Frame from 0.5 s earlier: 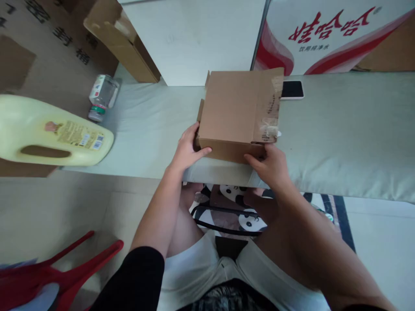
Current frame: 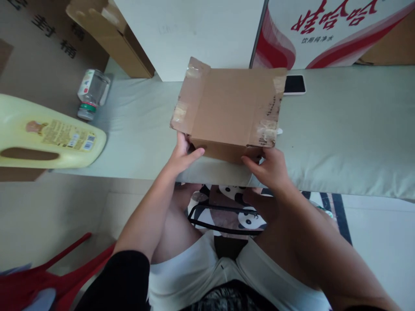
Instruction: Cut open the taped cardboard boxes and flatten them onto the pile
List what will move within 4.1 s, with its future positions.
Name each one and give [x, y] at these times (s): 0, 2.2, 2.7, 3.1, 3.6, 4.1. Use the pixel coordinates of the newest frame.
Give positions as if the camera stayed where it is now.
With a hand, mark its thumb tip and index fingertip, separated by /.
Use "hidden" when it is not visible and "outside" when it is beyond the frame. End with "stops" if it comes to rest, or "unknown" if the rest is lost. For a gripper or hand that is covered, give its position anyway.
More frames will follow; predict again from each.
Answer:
flattened brown cardboard box with tape: [230, 112] outside hidden hidden hidden hidden
small open brown cardboard box with taped bottom: [115, 41] [115, 41] [115, 41] [112, 42] [126, 116] [174, 137]
left hand: [203, 154]/[194, 121] [155, 121]/[164, 125] [121, 124]/[133, 130] [112, 127]/[121, 132] [72, 143]/[74, 138] [94, 117]/[128, 107]
right hand: [244, 157]/[247, 157] outside [187, 100]/[189, 97] [118, 49]/[114, 46] [159, 122]/[156, 127] [226, 158]/[215, 154]

